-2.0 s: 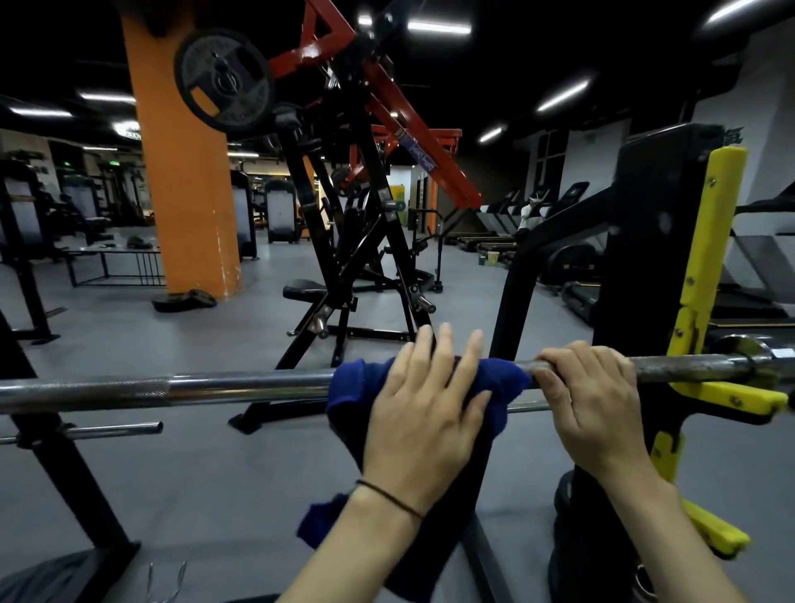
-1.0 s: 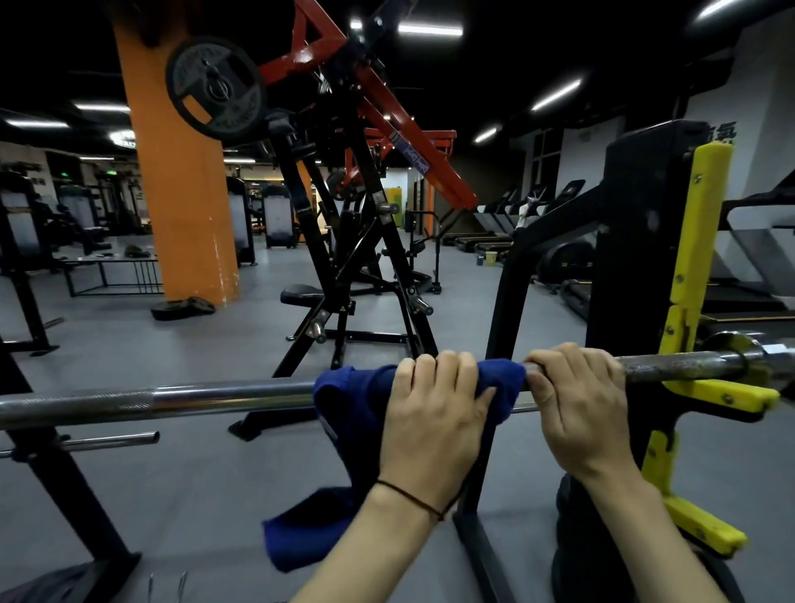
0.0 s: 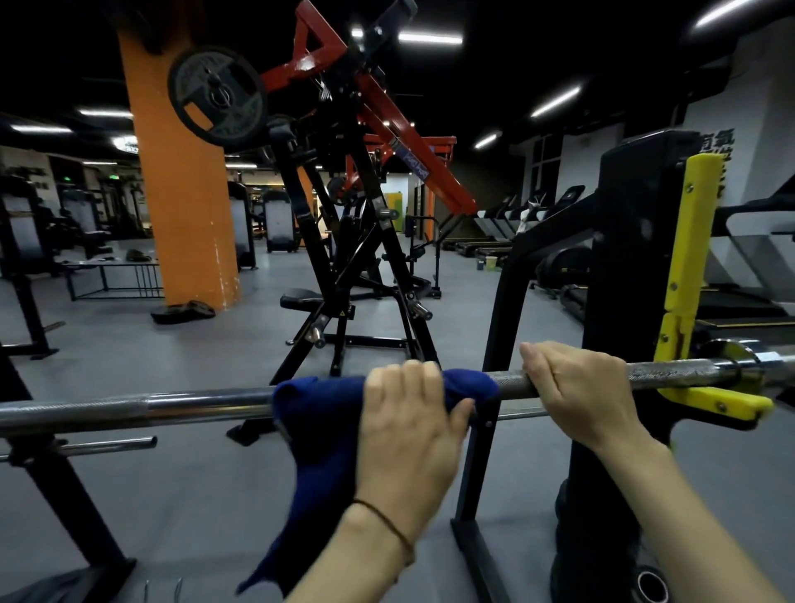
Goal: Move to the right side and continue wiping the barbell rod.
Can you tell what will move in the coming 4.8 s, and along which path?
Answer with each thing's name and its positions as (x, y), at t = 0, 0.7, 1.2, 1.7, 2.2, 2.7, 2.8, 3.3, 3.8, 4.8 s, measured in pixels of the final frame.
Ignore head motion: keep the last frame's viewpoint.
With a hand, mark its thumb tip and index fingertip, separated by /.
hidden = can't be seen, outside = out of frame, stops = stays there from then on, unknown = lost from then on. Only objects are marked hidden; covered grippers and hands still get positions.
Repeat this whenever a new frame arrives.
dark blue cloth: (354, 448) (373, 450) (386, 464) (358, 459) (397, 461) (446, 455) (409, 467) (433, 465) (491, 466) (415, 466)
left hand: (455, 394)/(419, 372) (476, 387)/(451, 372) (473, 390)/(449, 371) (449, 396)/(412, 368) (410, 403)/(381, 368) (454, 392)/(419, 371) (417, 396)/(378, 379) (446, 395)/(408, 383) (522, 371)/(485, 383) (424, 390)/(423, 362)
right hand: (531, 340)/(541, 378) (531, 381)/(535, 350) (531, 382)/(535, 360) (510, 390)/(536, 360) (519, 349)/(547, 383) (557, 379)/(552, 366) (554, 376)/(548, 367) stops

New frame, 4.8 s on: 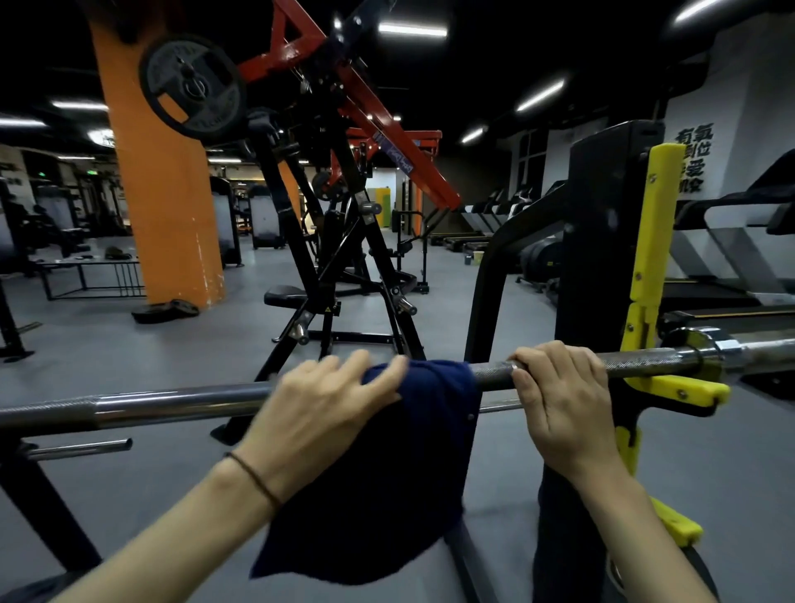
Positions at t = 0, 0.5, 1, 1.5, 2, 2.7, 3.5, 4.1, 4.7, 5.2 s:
dark blue cloth: (379, 460) (377, 450) (294, 413) (452, 430) (406, 429) (381, 443) (455, 432) (418, 415) (381, 443) (439, 437)
left hand: (388, 383)/(389, 355) (481, 398)/(453, 346) (376, 397)/(357, 333) (481, 396)/(447, 339) (480, 390)/(447, 356) (468, 386)/(430, 375) (518, 383)/(486, 345) (505, 384)/(476, 351) (434, 396)/(392, 355) (461, 390)/(424, 375)
right hand: (524, 363)/(520, 361) (524, 358)/(518, 363) (522, 360)/(517, 365) (528, 359)/(520, 364) (527, 375)/(530, 350) (544, 328)/(550, 375) (552, 363)/(553, 354) (556, 349)/(558, 360) (571, 334)/(565, 363) (576, 342)/(567, 357)

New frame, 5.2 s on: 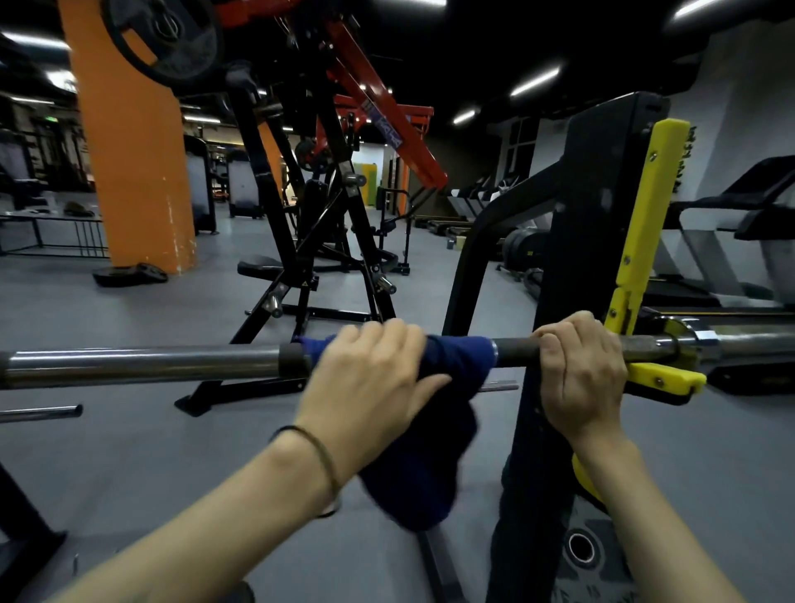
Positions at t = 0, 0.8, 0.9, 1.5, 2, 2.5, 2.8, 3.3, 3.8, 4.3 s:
dark blue cloth: (410, 416) (334, 403) (342, 406) (371, 414) (377, 400) (469, 412) (407, 411) (423, 383) (345, 377) (326, 423)
left hand: (437, 368)/(399, 350) (397, 374)/(357, 316) (464, 376)/(421, 319) (454, 349)/(402, 357) (387, 362)/(395, 338) (524, 347)/(494, 341) (440, 344)/(419, 346) (508, 346)/(468, 347) (458, 349)/(423, 353) (374, 349)/(333, 356)
right hand: (560, 325)/(548, 340) (557, 327)/(546, 342) (557, 329)/(544, 345) (558, 329)/(546, 344) (560, 328)/(548, 343) (546, 313)/(553, 355) (557, 352)/(550, 336) (552, 343)/(550, 340) (557, 339)/(550, 342) (562, 340)/(554, 342)

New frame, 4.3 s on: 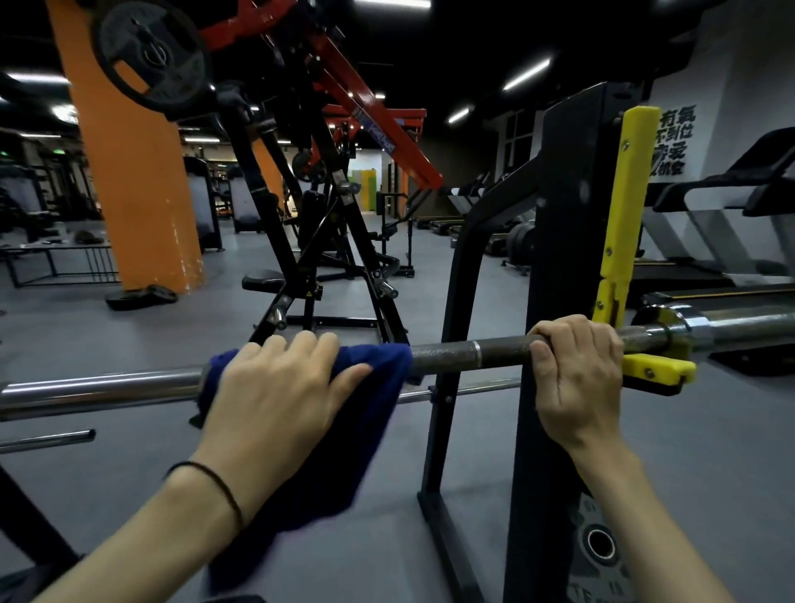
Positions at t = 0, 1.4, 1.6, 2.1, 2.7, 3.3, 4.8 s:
dark blue cloth: (311, 435) (364, 383) (480, 387) (432, 380) (341, 408) (427, 404) (329, 410)
left hand: (354, 358)/(316, 368) (458, 341)/(455, 331) (526, 331)/(489, 334) (519, 334)/(494, 342) (386, 335)/(357, 350) (536, 375)/(487, 313) (369, 351)/(383, 325)
right hand: (546, 335)/(541, 338) (547, 329)/(534, 339) (558, 329)/(544, 333) (556, 330)/(541, 339) (554, 303)/(552, 346) stops

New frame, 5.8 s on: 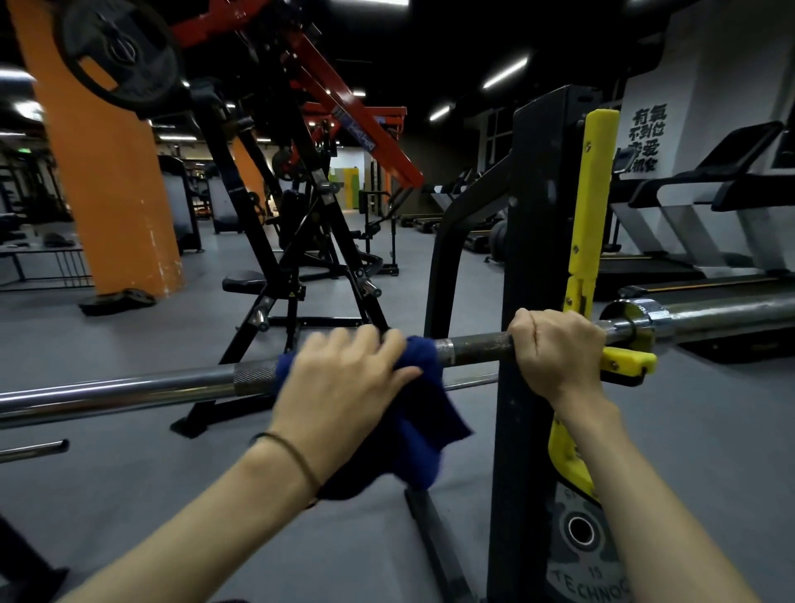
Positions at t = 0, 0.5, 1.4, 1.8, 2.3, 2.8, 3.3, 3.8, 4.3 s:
dark blue cloth: (379, 410) (379, 402) (355, 402) (410, 392) (449, 391) (397, 395) (389, 373) (438, 367) (472, 369)
left hand: (404, 360)/(377, 346) (465, 375)/(454, 313) (459, 368)/(432, 291) (413, 380)/(401, 303) (502, 358)/(477, 285) (499, 340)/(464, 284) (433, 352)/(399, 315) (482, 349)/(450, 327) (572, 317)/(525, 310)
right hand: (528, 304)/(529, 344) (528, 305)/(530, 343) (525, 303)/(524, 345) (527, 304)/(527, 344) (531, 307)/(528, 342) (520, 312)/(523, 349) (511, 324)/(509, 352) (547, 331)/(520, 314) (596, 312)/(564, 293)

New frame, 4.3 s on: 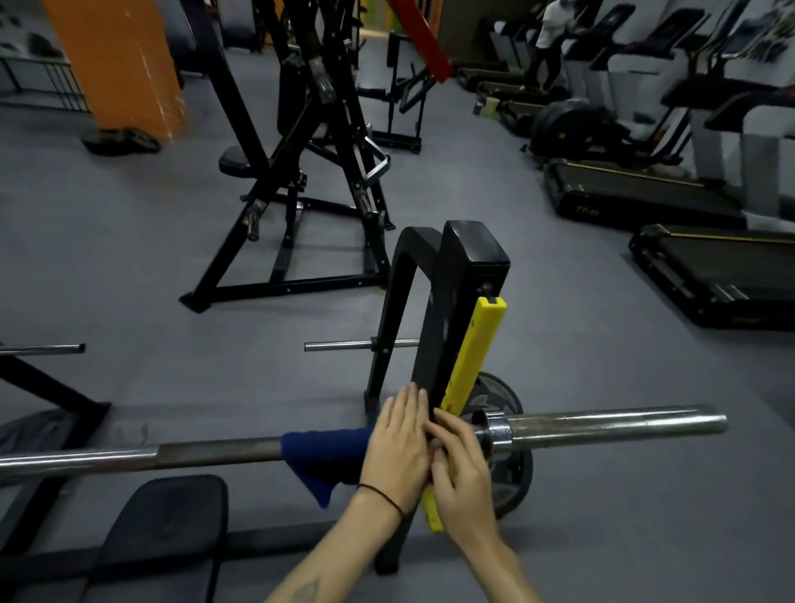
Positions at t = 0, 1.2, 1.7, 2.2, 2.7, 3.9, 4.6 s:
dark blue cloth: (342, 458) (334, 456) (332, 455) (362, 451) (374, 454) (371, 448) (323, 453)
left hand: (432, 432)/(415, 394) (416, 424)/(401, 438) (363, 433)/(350, 443) (405, 450)/(392, 431) (439, 433)/(423, 438) (408, 447)/(392, 432) (367, 434)/(345, 449)
right hand: (441, 446)/(427, 419) (476, 401)/(477, 418) (473, 466)/(468, 427) (461, 442)/(456, 423) (463, 452)/(465, 401) (472, 462)/(489, 404) (472, 463)/(489, 408)

